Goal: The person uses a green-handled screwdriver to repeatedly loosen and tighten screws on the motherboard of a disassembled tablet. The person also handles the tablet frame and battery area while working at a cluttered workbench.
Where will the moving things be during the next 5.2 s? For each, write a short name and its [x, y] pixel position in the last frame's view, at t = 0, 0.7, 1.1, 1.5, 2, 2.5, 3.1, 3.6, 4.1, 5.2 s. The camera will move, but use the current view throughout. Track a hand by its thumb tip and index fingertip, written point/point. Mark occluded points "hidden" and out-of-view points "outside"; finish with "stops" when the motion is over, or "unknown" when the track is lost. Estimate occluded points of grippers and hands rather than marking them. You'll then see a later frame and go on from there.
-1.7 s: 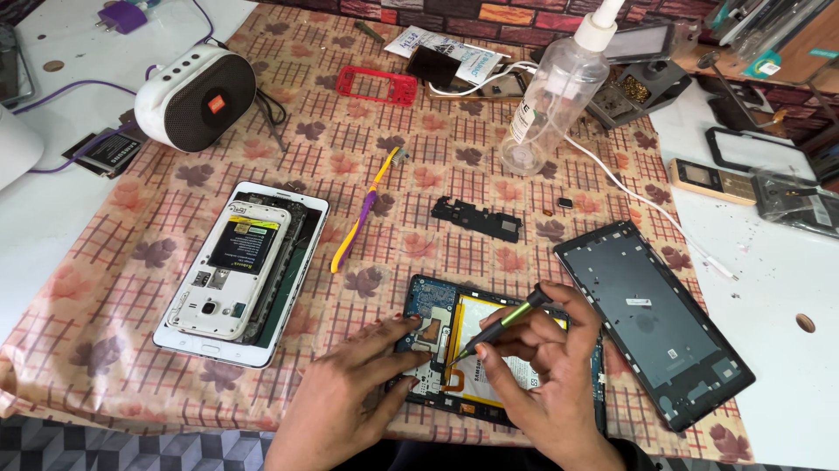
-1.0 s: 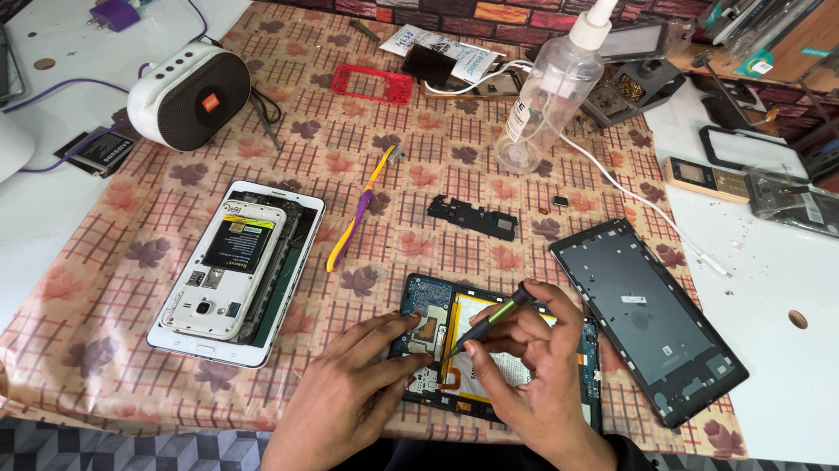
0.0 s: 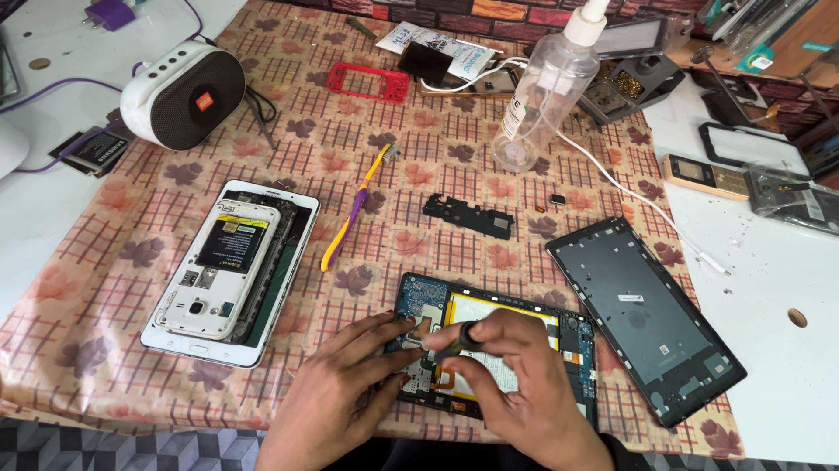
green and black screwdriver: [455, 345] [458, 355] [445, 350] [455, 352] [467, 350] [444, 360] [465, 354] [727, 295] [662, 284] [643, 307]
right hand: [452, 365]/[477, 335] [427, 373]/[483, 333] [432, 374]/[458, 330] [435, 374]/[478, 334] [437, 364]/[499, 330] [424, 380]/[459, 342] [439, 370]/[482, 327] [695, 313]/[798, 289] [644, 300]/[722, 272] [629, 322]/[723, 291]

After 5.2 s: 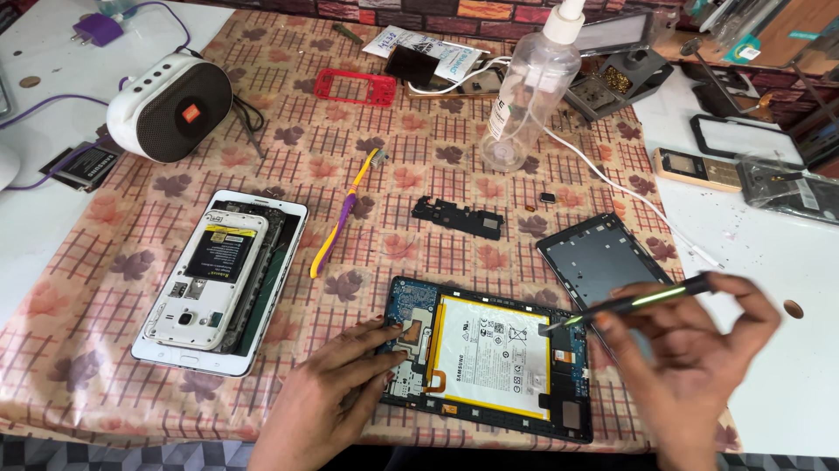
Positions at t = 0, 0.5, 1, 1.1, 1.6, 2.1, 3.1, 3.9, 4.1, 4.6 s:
green and black screwdriver: [632, 302] [466, 342] [459, 344] [462, 344] [465, 347] [466, 348] [469, 351] [479, 378] [479, 377] [482, 373]
right hand: [618, 318]/[709, 284] [452, 364]/[515, 309] [447, 365]/[508, 311] [449, 367]/[511, 312] [450, 370]/[512, 316] [448, 368]/[514, 314] [458, 370]/[517, 322] [465, 389]/[531, 365] [467, 390]/[534, 365] [468, 386]/[537, 358]

